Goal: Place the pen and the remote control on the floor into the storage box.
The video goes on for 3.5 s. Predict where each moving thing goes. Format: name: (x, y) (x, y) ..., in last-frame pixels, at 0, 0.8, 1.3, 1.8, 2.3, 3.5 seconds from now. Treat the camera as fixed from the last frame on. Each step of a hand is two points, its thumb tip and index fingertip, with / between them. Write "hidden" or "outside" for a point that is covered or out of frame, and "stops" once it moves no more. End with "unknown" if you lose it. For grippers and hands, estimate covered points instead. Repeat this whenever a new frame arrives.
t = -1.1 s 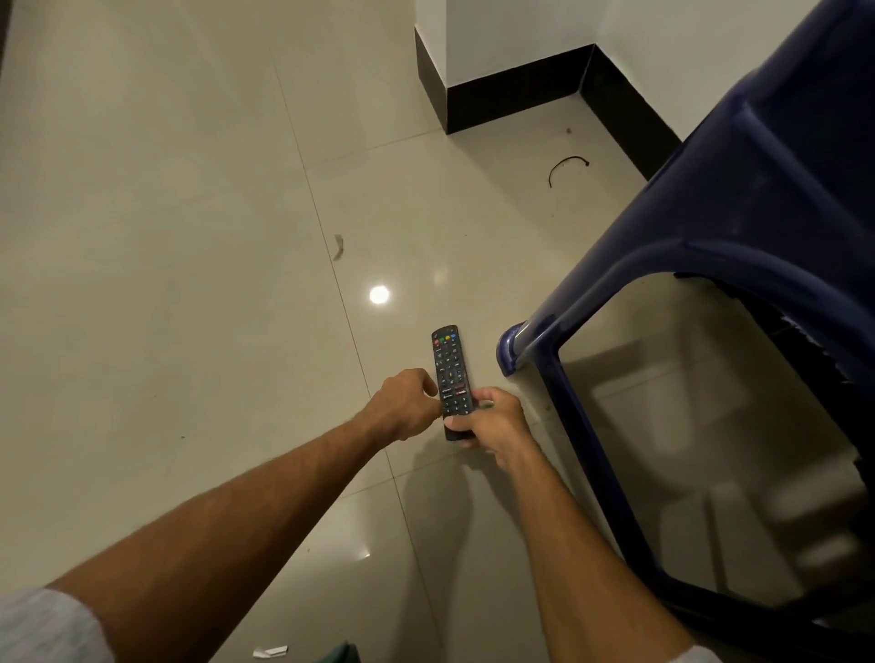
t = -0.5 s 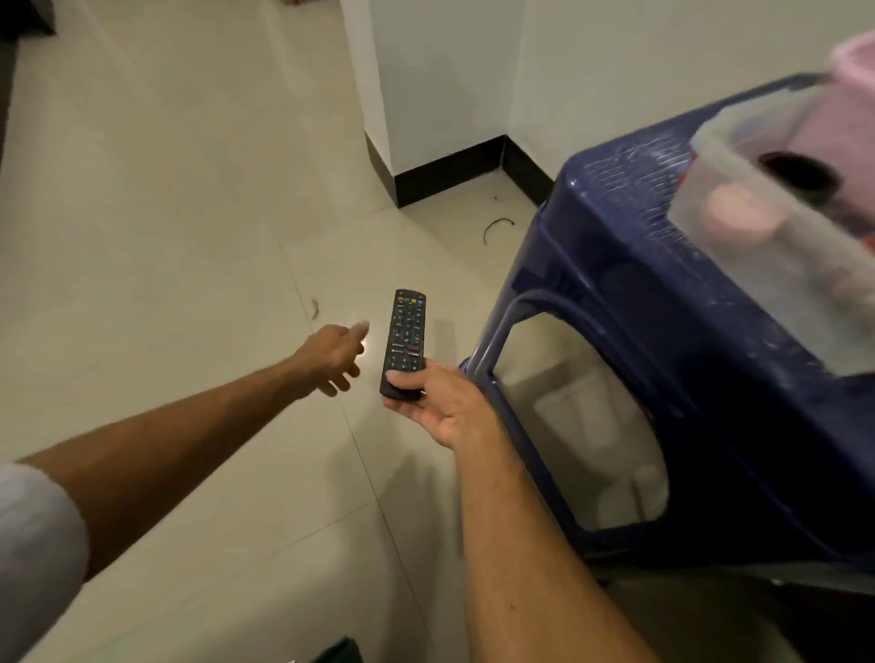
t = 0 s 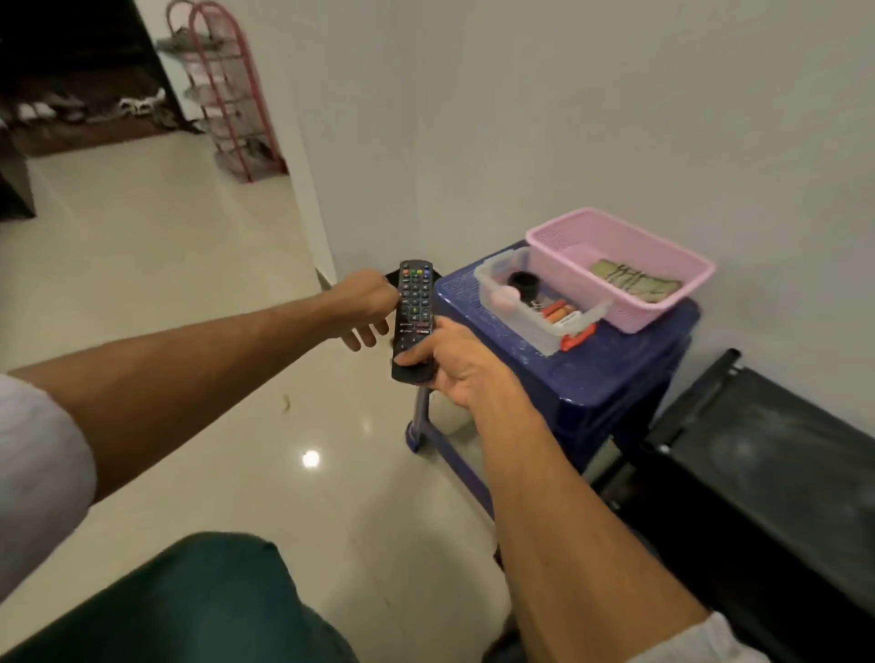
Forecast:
black remote control: (414, 319) outside hidden outside outside outside
left hand: (392, 297)/(395, 314) outside unknown
right hand: (398, 369)/(398, 327) outside unknown

